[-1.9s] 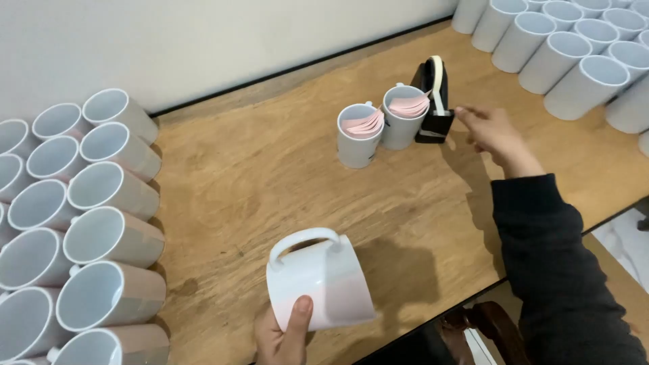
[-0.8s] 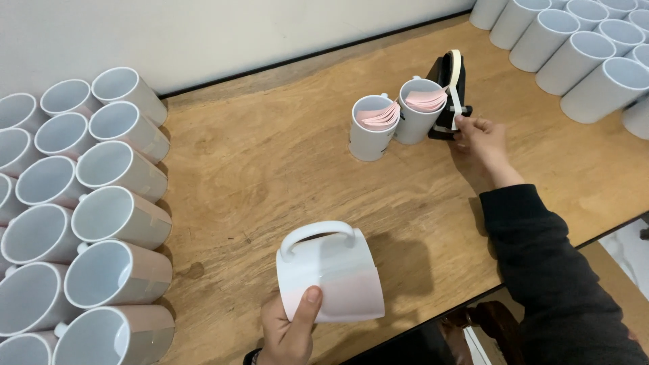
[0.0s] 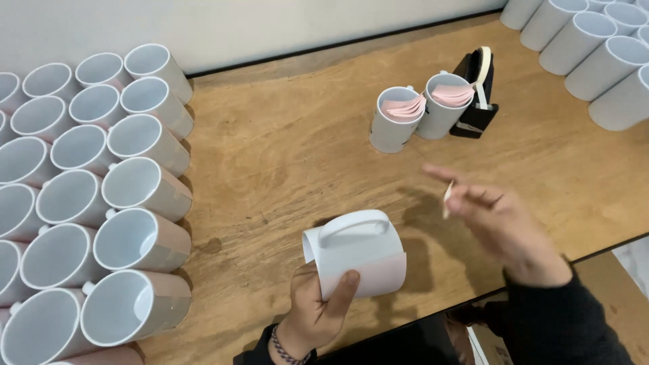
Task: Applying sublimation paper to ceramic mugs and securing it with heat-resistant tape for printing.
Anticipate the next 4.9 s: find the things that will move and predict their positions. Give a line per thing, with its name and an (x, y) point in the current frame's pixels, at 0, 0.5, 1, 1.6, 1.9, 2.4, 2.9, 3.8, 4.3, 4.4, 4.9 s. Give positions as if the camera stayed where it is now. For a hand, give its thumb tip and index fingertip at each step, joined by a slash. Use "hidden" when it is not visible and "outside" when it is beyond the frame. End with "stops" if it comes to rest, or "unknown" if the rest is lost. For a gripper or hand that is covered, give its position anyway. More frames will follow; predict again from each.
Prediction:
white ceramic mug: (355, 255) (351, 261) (356, 264) (364, 266) (372, 269) (378, 277) (381, 276) (372, 273) (374, 271) (375, 271) (366, 275)
pink sublimation paper sheet: (363, 276) (362, 283) (366, 289) (369, 291) (375, 289) (378, 293) (380, 292) (374, 295) (378, 293) (378, 294) (369, 288)
small strip of heat-resistant tape: (447, 200) (375, 269) (375, 275) (375, 265) (377, 272) (384, 281) (387, 280) (372, 269) (376, 267) (380, 267) (366, 256)
left hand: (350, 274)/(339, 299) (356, 279)/(356, 293) (360, 284)/(352, 301) (365, 289)/(355, 311) (362, 293)/(368, 297) (357, 297)/(347, 316) (359, 292)/(342, 317) (355, 300)/(343, 317) (367, 302)/(374, 290) (369, 303)/(374, 281) (348, 291)/(363, 270)
right hand: (446, 201)/(450, 214) (379, 270)/(375, 278) (383, 275)/(376, 271) (384, 276)/(373, 270) (382, 285)/(375, 263) (389, 304)/(385, 273) (391, 309)/(387, 270) (406, 307)/(419, 276) (407, 293)/(404, 273) (404, 308)/(394, 275) (401, 319)/(406, 267)

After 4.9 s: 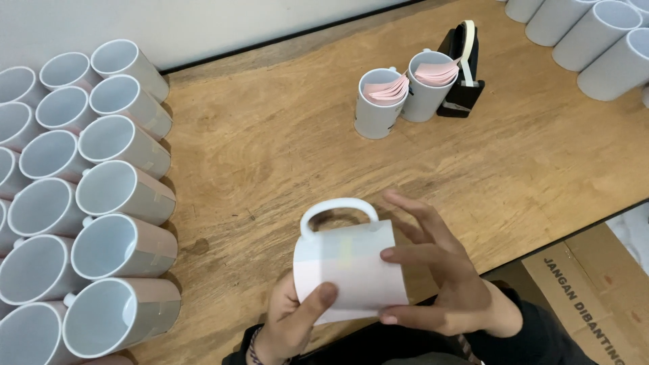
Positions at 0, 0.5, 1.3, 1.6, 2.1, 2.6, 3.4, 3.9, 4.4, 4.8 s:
white ceramic mug: (348, 270) (359, 250) (359, 252) (360, 253) (350, 245) (338, 241) (330, 244) (325, 241) (324, 236) (322, 245)
pink sublimation paper sheet: (351, 283) (360, 257) (360, 256) (361, 257) (350, 243) (338, 238) (330, 241) (325, 238) (325, 236) (326, 247)
small strip of heat-resistant tape: (347, 250) (357, 222) (355, 222) (356, 223) hidden hidden hidden hidden hidden hidden
small strip of heat-resistant tape: hidden hidden hidden hidden hidden hidden hidden (469, 98) (382, 278) (353, 273)
left hand: (330, 287)/(347, 264) (347, 284)/(347, 262) (350, 293)/(343, 283) (352, 293)/(341, 288) (344, 282)/(343, 262) (329, 282)/(330, 251) (325, 280)/(329, 247) (318, 274)/(325, 259) (328, 279)/(323, 268) (333, 288)/(339, 270)
right hand: (385, 314)/(385, 260) (390, 282)/(398, 217) (397, 292)/(393, 219) (397, 294)/(393, 219) (431, 226)/(408, 157) (465, 72)/(467, 86) (468, 94)/(478, 93) (471, 94)/(468, 107) (386, 274)/(384, 285) (356, 272)/(354, 271)

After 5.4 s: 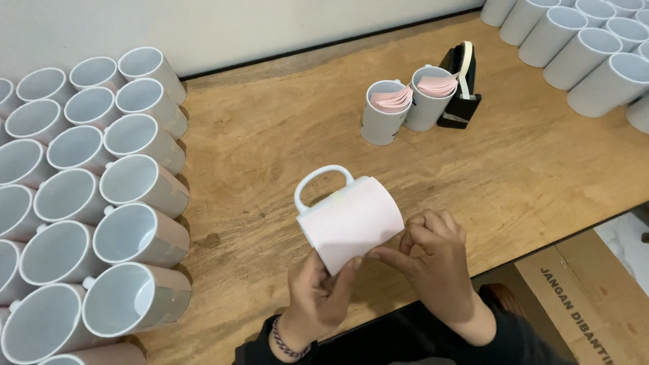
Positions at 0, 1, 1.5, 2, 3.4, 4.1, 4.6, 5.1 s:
white ceramic mug: (350, 222) (382, 258) (388, 267) (348, 225) (350, 256) (331, 236) (324, 237) (325, 238)
pink sublimation paper sheet: (353, 225) (382, 261) (388, 274) (340, 195) hidden hidden hidden hidden
pink sublimation paper sheet: hidden hidden hidden hidden (351, 261) (334, 233) (327, 239) (326, 243)
small strip of heat-resistant tape: hidden (384, 222) (388, 238) hidden hidden hidden hidden hidden
left hand: (357, 263)/(354, 243) (359, 293)/(355, 289) (370, 312)/(369, 311) (339, 266)/(347, 247) (341, 265)/(339, 244) (316, 234)/(331, 220) (316, 242)/(315, 220) (315, 237)/(321, 219)
right hand: (370, 254)/(406, 257) (433, 298)/(431, 233) (435, 313)/(438, 244) (394, 191)/(367, 187) (324, 246)/(307, 240) (358, 255)/(349, 204) (354, 252)/(351, 216) (351, 258)/(347, 213)

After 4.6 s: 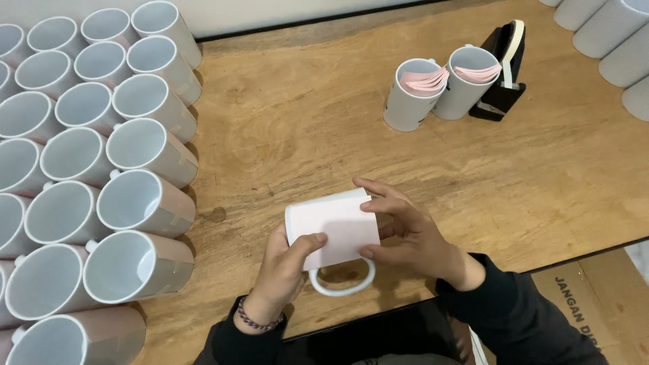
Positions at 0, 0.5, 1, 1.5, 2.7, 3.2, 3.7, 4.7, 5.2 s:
white ceramic mug: (332, 230) (333, 232) (331, 232) (333, 233) (334, 238) (335, 241) (334, 240) (331, 241) (329, 251)
pink sublimation paper sheet: (335, 233) (334, 237) (334, 238) (336, 240) (339, 250) (340, 253) (340, 252) (337, 255) (335, 264)
small strip of heat-resistant tape: hidden hidden hidden hidden hidden hidden hidden (375, 233) (340, 239)
left hand: (322, 234)/(324, 209) (322, 230)/(330, 210) (319, 222)/(335, 218) (319, 225)/(336, 221) (322, 238)/(333, 250) (322, 240)/(334, 248) (322, 238)/(330, 259) (325, 245)/(332, 266) (328, 252)/(338, 267)
right hand: (363, 251)/(364, 212) (359, 256)/(360, 208) (359, 261)/(361, 210) (360, 263)/(364, 213) (530, 102)/(529, 84) (516, 74)/(531, 91) (518, 84)/(519, 82) (386, 237)/(372, 237) (345, 242)/(345, 250)

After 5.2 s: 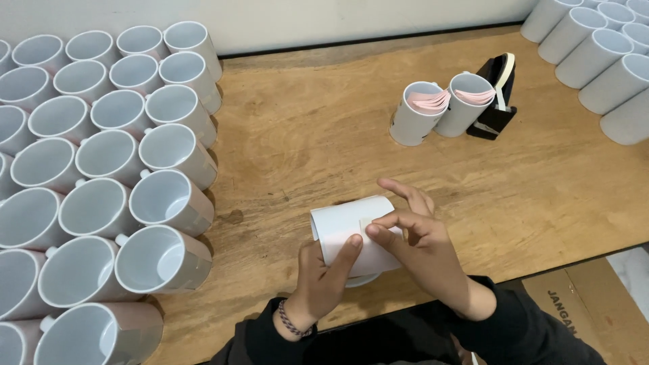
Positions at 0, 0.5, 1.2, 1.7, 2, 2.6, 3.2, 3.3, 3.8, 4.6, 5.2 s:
white ceramic mug: (356, 239) (358, 236) (368, 237) (364, 238) (381, 222) (381, 222) (362, 219) stops
pink sublimation paper sheet: (361, 251) (365, 250) (370, 247) (366, 244) (381, 218) (381, 218) (362, 214) (360, 214) (359, 213) (356, 209) (361, 215)
small strip of heat-resistant tape: (366, 228) (369, 229) (378, 237) (365, 212) (380, 192) (378, 189) hidden hidden hidden hidden hidden
small strip of heat-resistant tape: hidden hidden hidden hidden hidden hidden hidden hidden hidden (478, 145) (379, 240)
left hand: (356, 239)/(363, 255) (362, 246)/(371, 253) (367, 250)/(378, 250) (350, 222)/(361, 216) (374, 243)/(376, 225) (374, 248)/(371, 224) (355, 243)/(350, 223) (354, 242)/(350, 225) (353, 240)/(352, 223) (356, 241)/(351, 220) (364, 248)/(363, 239)
right hand: (371, 230)/(371, 239) (374, 235)/(393, 202) (379, 254)/(373, 231) (386, 272)/(391, 217) (400, 246)/(408, 189) (417, 247)/(410, 187) (518, 95)/(509, 107) (510, 98)/(515, 110) (508, 105)/(513, 108) (481, 151)/(479, 151) (384, 245)/(379, 242)

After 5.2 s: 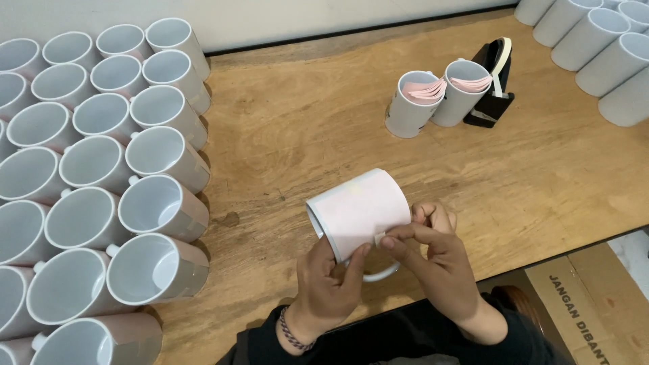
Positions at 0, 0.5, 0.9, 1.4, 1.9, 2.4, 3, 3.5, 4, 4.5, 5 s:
white ceramic mug: (358, 216) (353, 213) (365, 218) (384, 235) (374, 232) (369, 247) (401, 233) (367, 250) (379, 272) (379, 278) (368, 270)
pink sublimation paper sheet: hidden hidden hidden hidden hidden hidden (378, 240) (330, 256) (365, 280) (370, 287) (353, 279)
pink sublimation paper sheet: (360, 214) (356, 214) (366, 216) (387, 229) (378, 227) (383, 247) (388, 258) (392, 266) hidden hidden hidden
small strip of heat-resistant tape: hidden hidden hidden hidden hidden hidden (400, 252) (399, 261) (398, 270) (400, 284) (383, 280)
small strip of heat-resistant tape: (380, 238) (376, 241) (373, 242) (392, 255) hidden hidden hidden hidden hidden hidden hidden
left hand: (365, 248)/(363, 239) (362, 248)/(358, 231) (370, 242)/(371, 226) (380, 247)/(379, 229) (362, 240)/(374, 239) (376, 238)/(340, 267) (381, 279)/(359, 237) (337, 292)/(324, 265) (384, 340)/(357, 325) (392, 347)/(362, 331) (384, 334)/(344, 319)
right hand: (385, 243)/(380, 241) (379, 236)/(379, 242) (382, 239)/(399, 245) (394, 262)/(395, 248) (383, 257)/(389, 231) (392, 267)/(375, 195) (440, 253)/(354, 206) (383, 287)/(351, 235) (431, 255)/(323, 258) (424, 253)/(335, 277) (427, 240)/(323, 274)

